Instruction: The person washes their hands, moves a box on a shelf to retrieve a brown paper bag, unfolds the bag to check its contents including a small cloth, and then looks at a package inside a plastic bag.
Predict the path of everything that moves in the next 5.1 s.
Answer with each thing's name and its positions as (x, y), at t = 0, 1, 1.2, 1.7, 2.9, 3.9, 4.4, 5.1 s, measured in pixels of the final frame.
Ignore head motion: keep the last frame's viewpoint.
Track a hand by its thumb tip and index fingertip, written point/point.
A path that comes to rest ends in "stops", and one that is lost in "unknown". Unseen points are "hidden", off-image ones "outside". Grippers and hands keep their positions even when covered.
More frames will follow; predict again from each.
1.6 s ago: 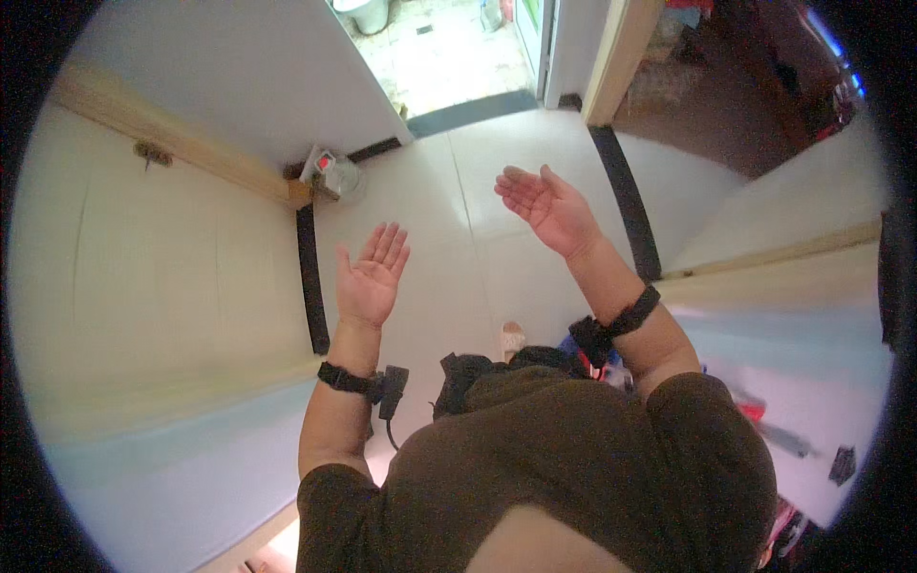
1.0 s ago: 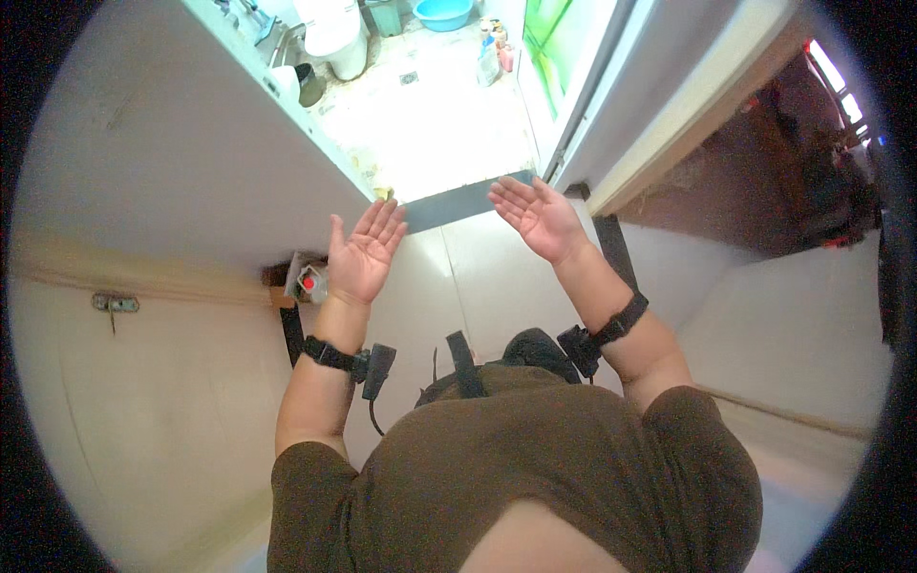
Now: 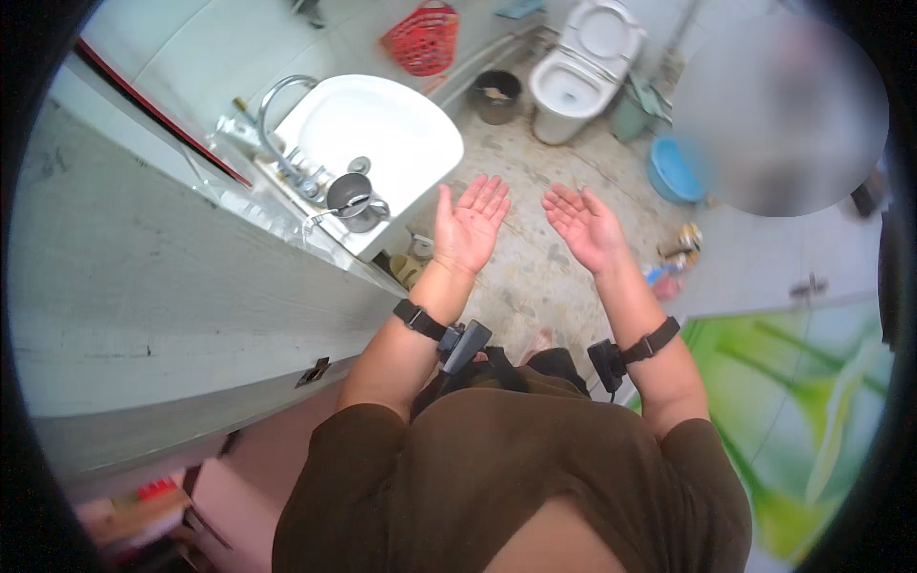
chrome faucet handle: (312, 191) (319, 168) (314, 171) (314, 171) (314, 171) (314, 171) (310, 172) (323, 172)
left hand: (442, 185)/(487, 178) (394, 164)/(414, 151) (368, 156)/(380, 145) (330, 107)/(339, 100) (326, 117)/(341, 105) (330, 120)/(331, 110) (328, 161)/(311, 195) (382, 109)/(392, 109)
right hand: (585, 187)/(554, 188) (330, 159)/(332, 174) (340, 133)/(337, 145) (327, 105)/(336, 123) (331, 120)/(337, 133) (321, 101)/(321, 112) (336, 110)/(336, 124) (361, 111)/(364, 133)

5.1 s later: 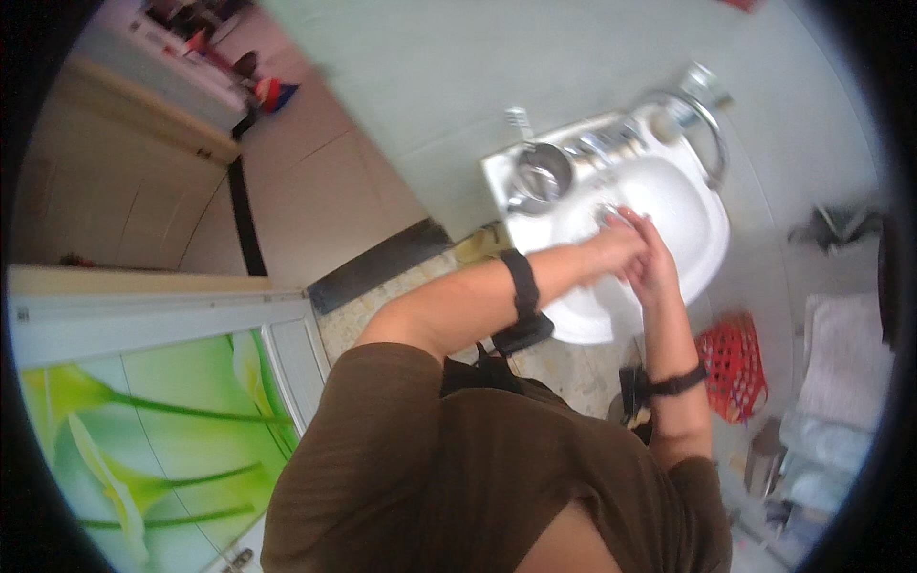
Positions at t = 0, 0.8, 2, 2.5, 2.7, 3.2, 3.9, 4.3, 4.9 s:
left hand: (638, 245)/(635, 257) (251, 252)/(248, 259) (203, 68)/(208, 75) (209, 25)/(213, 30) (207, 13)/(212, 19) outside/(208, 2) (176, 17)/(178, 22) (152, 37)/(151, 41) (105, 73)/(102, 77)
right hand: (643, 217)/(618, 213) (337, 172)/(350, 163) outside/(372, 4) outside outside outside outside (190, 11)/(192, 13) (155, 49)/(156, 52)

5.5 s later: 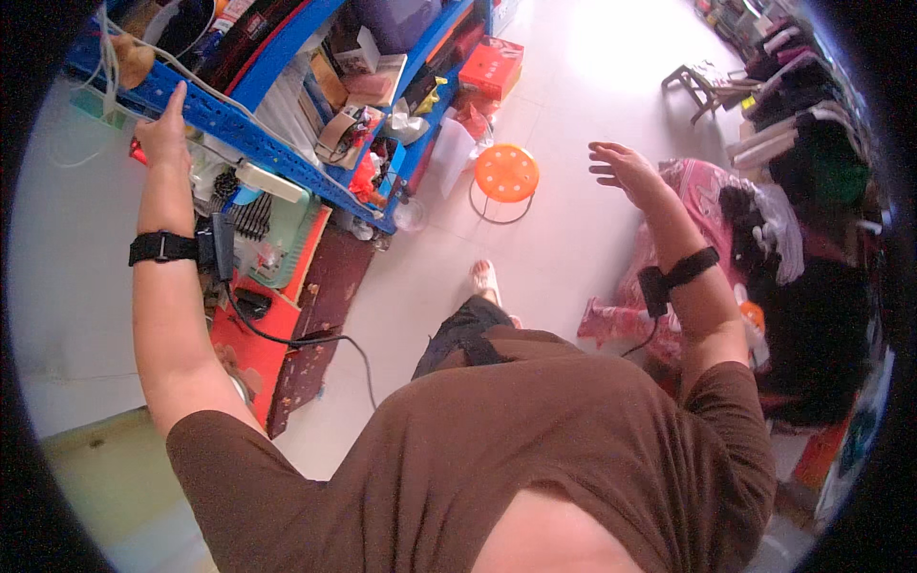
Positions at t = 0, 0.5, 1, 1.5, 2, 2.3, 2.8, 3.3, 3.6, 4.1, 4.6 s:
left hand: (177, 82)/(155, 101) (175, 86)/(150, 130) (173, 128)/(143, 169) (196, 140)/(187, 173) (237, 61)/(231, 84) unknown
right hand: (595, 144)/(587, 145) (591, 66)/(586, 72) outside unknown

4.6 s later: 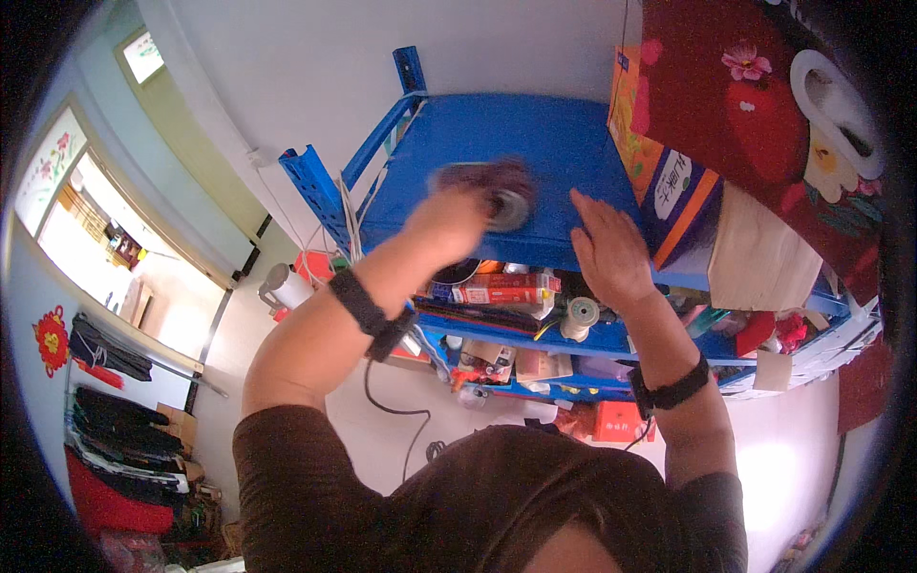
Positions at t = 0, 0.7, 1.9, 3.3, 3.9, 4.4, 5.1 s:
small purple-brown cloth with white trim: (490, 191) (542, 217) (456, 107) (480, 166) (536, 164) (541, 146) (629, 257)
left hand: (457, 205)/(454, 201) (520, 219)/(512, 170) (337, 135)/(330, 151) (329, 134)/(321, 151) (334, 131)/(326, 147) (330, 131)/(324, 143) (328, 135)/(320, 138)
right hand: (578, 233)/(581, 197) (565, 254)/(559, 191) (444, 103)/(444, 100) (472, 196)/(476, 193) (542, 133)/(555, 136) (523, 156)/(530, 153) (637, 317)/(653, 308)

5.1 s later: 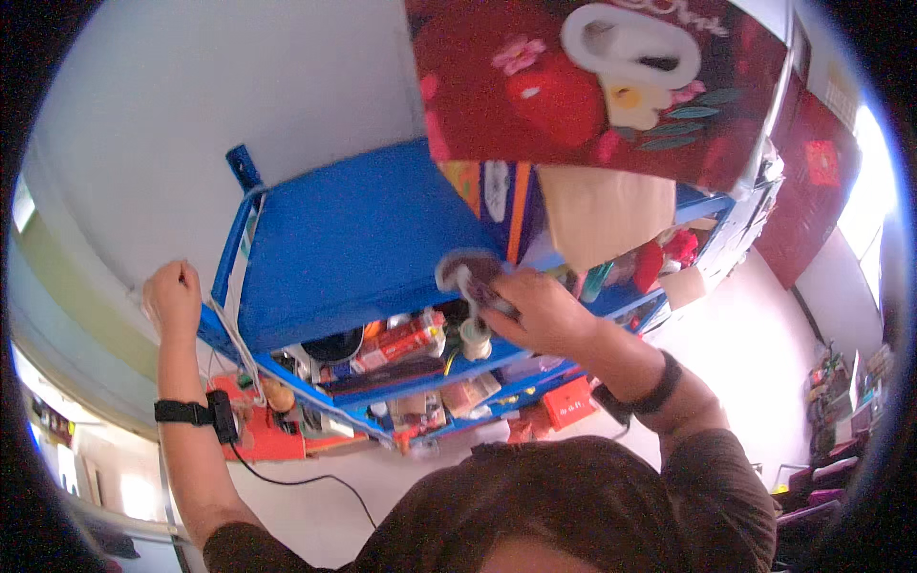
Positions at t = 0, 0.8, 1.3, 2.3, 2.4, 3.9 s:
red Huaniu Apple cardboard box: (595, 86) (573, 75) (591, 93) (546, 132) (546, 129) (329, 333)
left hand: (186, 275)/(181, 279) (422, 92)/(447, 82) (430, 80)/(483, 81) (393, 114)/(458, 86) (390, 117)/(451, 91) (218, 431)/(227, 398)

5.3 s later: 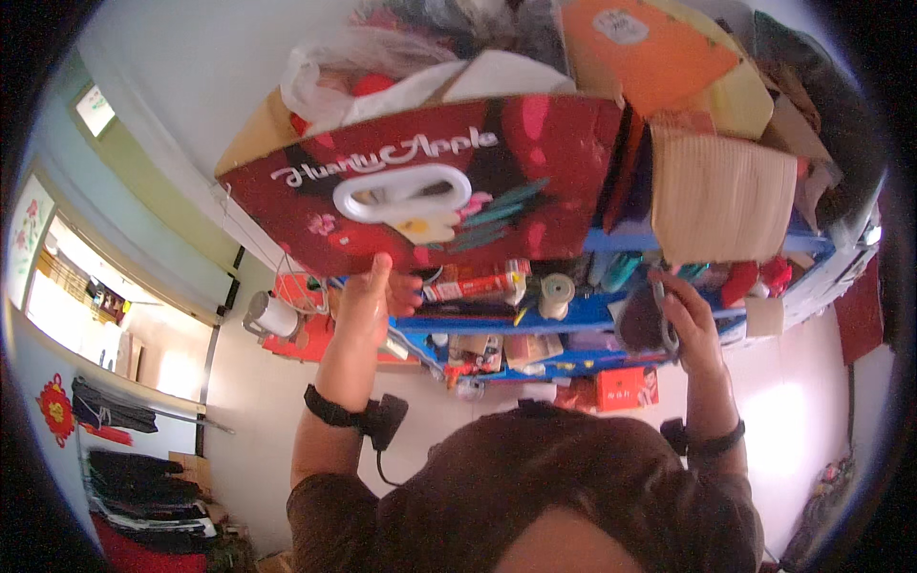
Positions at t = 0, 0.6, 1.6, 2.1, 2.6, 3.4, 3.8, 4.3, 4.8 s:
small purple-brown cloth with white trim: (648, 318) (575, 286) (771, 211) (767, 200) (739, 196) (797, 121) (852, 160) (770, 377) (670, 415)
red Huaniu Apple cardboard box: (423, 172) (440, 164) (456, 162) (463, 164) (455, 159) (438, 164) (451, 158) (461, 180) (461, 180)
crumpled brown bag: (788, 83) (788, 83) (788, 83) (788, 83) (788, 83) (782, 82) hidden (793, 286) (696, 329)
left hand: (378, 253)/(404, 275) (438, 261)/(400, 229) (419, 234)/(395, 195) (412, 234)/(388, 196) (418, 234)/(393, 193) (413, 251)/(388, 217) (422, 249)/(403, 212) (595, 346)/(616, 308) (687, 341)/(677, 302)
right hand: (668, 299)/(655, 277) (569, 282)/(581, 225) (773, 203)/(782, 195) (754, 208)/(753, 208) (734, 210)/(734, 220) (808, 109)/(810, 110) unknown

